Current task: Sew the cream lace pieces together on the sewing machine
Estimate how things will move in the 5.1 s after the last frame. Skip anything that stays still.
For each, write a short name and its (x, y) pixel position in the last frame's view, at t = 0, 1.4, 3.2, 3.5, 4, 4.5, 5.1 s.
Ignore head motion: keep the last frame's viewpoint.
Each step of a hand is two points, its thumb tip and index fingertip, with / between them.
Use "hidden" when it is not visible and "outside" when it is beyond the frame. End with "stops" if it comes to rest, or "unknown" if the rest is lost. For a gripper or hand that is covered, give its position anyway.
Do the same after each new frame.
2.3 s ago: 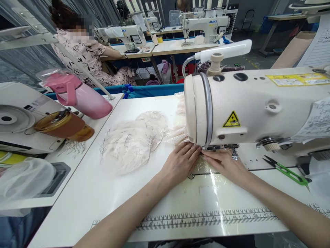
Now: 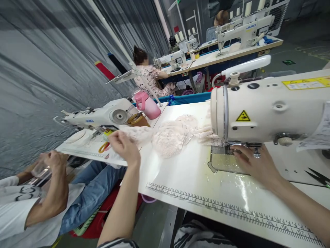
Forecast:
cream lace piece: hidden (215, 177) (219, 171) (219, 170) (219, 167) (219, 157) (219, 153)
right hand: (237, 153)/(232, 148) (226, 167)/(219, 152) unknown

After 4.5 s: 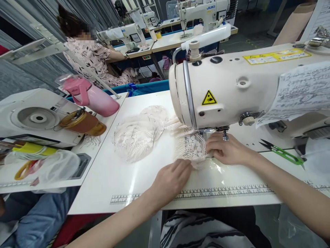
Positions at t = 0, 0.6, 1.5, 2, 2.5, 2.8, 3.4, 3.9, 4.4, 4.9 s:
cream lace piece: (192, 148) (193, 144) (193, 144) (192, 141) (189, 139) (189, 138) (190, 139) (191, 139) (190, 137) (189, 135)
left hand: (187, 171)/(193, 169) (195, 153)/(199, 157) (196, 156)/(203, 150) (195, 155)/(201, 153) (189, 151)/(194, 151) (188, 150)/(196, 147) (197, 152)/(201, 140) (196, 151)/(202, 140) (191, 150)/(198, 145) (191, 148)/(195, 146)
right hand: (217, 151)/(209, 156) (209, 154)/(203, 152) (209, 150)/(202, 149) (206, 152)/(201, 151) (202, 151)/(196, 151) (203, 146)/(198, 150) (207, 143)/(201, 143) (209, 141)/(202, 140) (208, 144)/(200, 144) (203, 148)/(197, 150)

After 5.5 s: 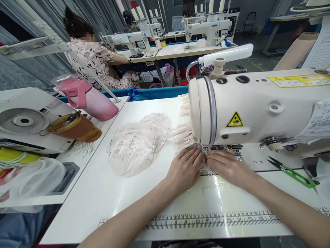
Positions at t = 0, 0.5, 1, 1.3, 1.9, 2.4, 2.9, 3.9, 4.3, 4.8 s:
cream lace piece: (194, 147) (194, 147) (194, 147) (192, 145) (190, 143) (189, 142) (190, 141) (188, 141) (187, 141) (190, 137)
left hand: (198, 167)/(205, 154) (203, 168)/(207, 154) (202, 169)/(208, 158) (198, 166)/(205, 156) (196, 163)/(202, 154) (200, 165)/(202, 152) (203, 164)/(205, 152) (201, 162)/(204, 151) (202, 160)/(204, 151) (201, 151)/(201, 146)
right hand: (213, 163)/(208, 163) (218, 157)/(212, 156) (216, 158)/(209, 157) (213, 162)/(204, 162) (214, 160)/(205, 160) (215, 157)/(206, 156) (212, 154)/(204, 150) (210, 161)/(204, 154) (215, 157)/(208, 153) (216, 153)/(215, 150)

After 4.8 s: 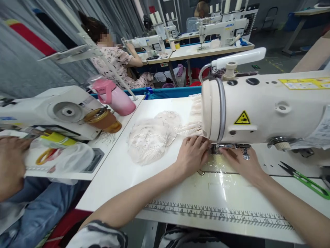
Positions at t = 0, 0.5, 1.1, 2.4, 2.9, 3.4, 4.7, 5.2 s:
chain of sewn cream lace pieces: (195, 116) (191, 106) stops
cream lace piece: (199, 134) (206, 136) (203, 136) hidden hidden hidden hidden hidden
cream lace piece: (147, 141) (147, 141) (146, 139) (205, 165) (205, 163) (205, 164) (204, 157) (203, 156)
left hand: (208, 148)/(208, 143) (201, 122)/(200, 118) (156, 150)/(161, 148) (212, 161)/(217, 151) (211, 159)/(216, 150) (212, 162)/(217, 152) (205, 159)/(215, 155) (201, 161)/(216, 153)
right hand: (223, 151)/(222, 149) (225, 154)/(226, 156) (223, 154)/(222, 151) unknown

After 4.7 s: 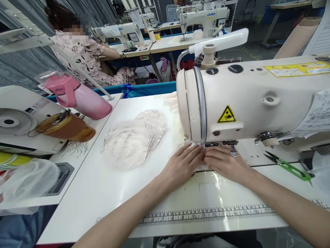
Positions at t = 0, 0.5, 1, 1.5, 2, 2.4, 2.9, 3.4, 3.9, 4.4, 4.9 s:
cream lace piece: (193, 158) (192, 156) (193, 157) (194, 158) (193, 155) (188, 150) (188, 148) (188, 146) (189, 144) stops
left hand: (193, 160)/(204, 155) (190, 162)/(205, 152) (194, 162)/(204, 151) (201, 162)/(205, 149) (196, 163)/(204, 153) (192, 160)/(200, 152) (197, 163)/(200, 150) (200, 164)/(200, 150) (199, 162)/(201, 149) (199, 162)/(202, 153) (196, 158)/(199, 155)
right hand: (209, 159)/(204, 162) (208, 158)/(202, 163) (211, 157)/(207, 159) (214, 153)/(207, 155) (211, 153)/(206, 154) (208, 157)/(201, 159) (209, 157)/(202, 157) (210, 156)/(204, 154) (214, 152)/(206, 148) (218, 151)/(204, 150) (209, 154)/(203, 153)

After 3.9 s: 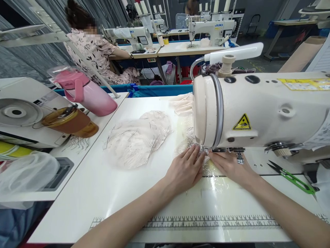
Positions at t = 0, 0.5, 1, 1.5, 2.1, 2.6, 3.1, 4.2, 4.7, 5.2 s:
cream lace piece: (193, 147) (192, 146) (191, 146) (193, 150) (192, 152) (193, 156) (193, 153) (191, 148) (189, 144) (188, 142)
left hand: (203, 167)/(205, 153) (203, 166)/(206, 157) (200, 162)/(202, 159) (199, 167)/(198, 170) (201, 172)/(208, 158) (193, 169)/(204, 155) (201, 172)/(205, 154) (203, 170)/(208, 165) (198, 162)/(202, 159) (197, 161)/(202, 157)
right hand: (218, 157)/(210, 153) (222, 157)/(208, 155) (213, 159)/(207, 158) (206, 173)/(206, 171) (207, 176)/(202, 178) (203, 175)/(200, 178) (211, 171)/(206, 174) (215, 163)/(213, 168) (210, 164)/(203, 164) unknown

